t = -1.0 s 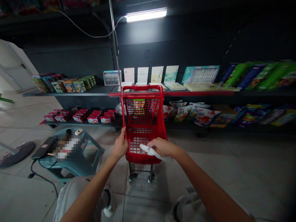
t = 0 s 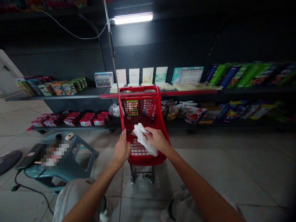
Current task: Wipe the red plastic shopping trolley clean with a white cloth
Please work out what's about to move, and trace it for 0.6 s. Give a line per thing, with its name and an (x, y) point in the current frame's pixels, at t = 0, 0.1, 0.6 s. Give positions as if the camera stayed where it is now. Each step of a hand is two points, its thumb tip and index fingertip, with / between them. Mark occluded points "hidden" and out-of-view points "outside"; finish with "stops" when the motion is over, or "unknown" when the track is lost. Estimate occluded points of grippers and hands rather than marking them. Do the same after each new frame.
white cloth: (144, 139) (144, 137) (136, 134)
right hand: (145, 134)/(141, 132) (146, 132)/(142, 129) (138, 131)/(138, 127)

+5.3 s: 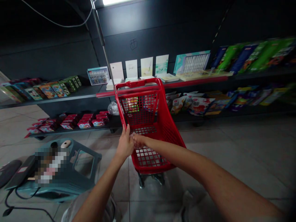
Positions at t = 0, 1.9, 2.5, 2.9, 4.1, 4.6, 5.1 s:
red plastic shopping trolley: (148, 126) (157, 126) (161, 127) (162, 127) (152, 129) (150, 129) (150, 131)
white cloth: hidden hidden hidden (156, 159) hidden (149, 156) (161, 128)
left hand: (131, 138)/(129, 124) (135, 135)/(137, 121) (139, 135)/(141, 123) (139, 135)/(141, 122) (153, 166)/(151, 164) (128, 163)/(124, 172) (117, 155)/(120, 158)

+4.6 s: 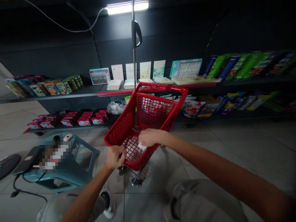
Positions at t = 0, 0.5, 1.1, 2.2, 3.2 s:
white cloth: (142, 146) (154, 124) (124, 139) (181, 120) (148, 133)
left hand: (125, 150)/(121, 158) (115, 143)/(118, 146) (133, 144)/(130, 144) (133, 137)/(130, 141) (131, 134)/(128, 140)
right hand: (144, 143)/(145, 142) (156, 121)/(155, 122) (130, 139)/(129, 142) (176, 126)/(182, 119) (154, 140)/(147, 132)

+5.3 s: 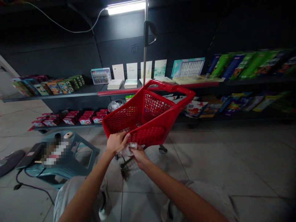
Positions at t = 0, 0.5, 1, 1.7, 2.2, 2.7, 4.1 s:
left hand: (129, 135)/(126, 139) (130, 136)/(126, 140) (129, 135)/(124, 140) (128, 135)/(123, 140) (127, 134)/(122, 139) (127, 134)/(121, 140) (117, 130)/(117, 133)

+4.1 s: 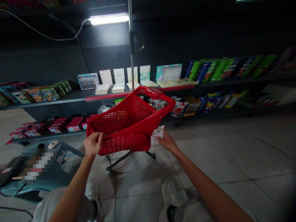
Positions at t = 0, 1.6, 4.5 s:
red plastic shopping trolley: (129, 125) (129, 133) (124, 120)
white cloth: hidden (150, 125) (106, 142)
left hand: (103, 135)/(104, 137) (132, 148)/(134, 142) (102, 140)/(105, 143)

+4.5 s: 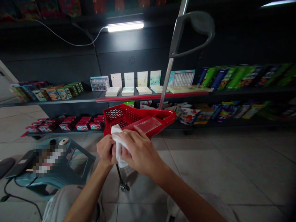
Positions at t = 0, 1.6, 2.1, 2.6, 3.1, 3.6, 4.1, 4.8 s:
red plastic shopping trolley: (136, 125) (121, 130) (123, 133) (124, 131) (133, 127) (131, 127) (129, 128) (127, 129)
white cloth: (119, 145) hidden (154, 127) (143, 137) (125, 140) (136, 132) (148, 132) (164, 127)
left hand: (114, 143)/(117, 146) (73, 135)/(78, 137) (87, 137)/(87, 131) (122, 146)/(127, 145) (100, 135)/(108, 136) (110, 142)/(116, 136) (124, 138)/(125, 129) (99, 130)/(100, 125)

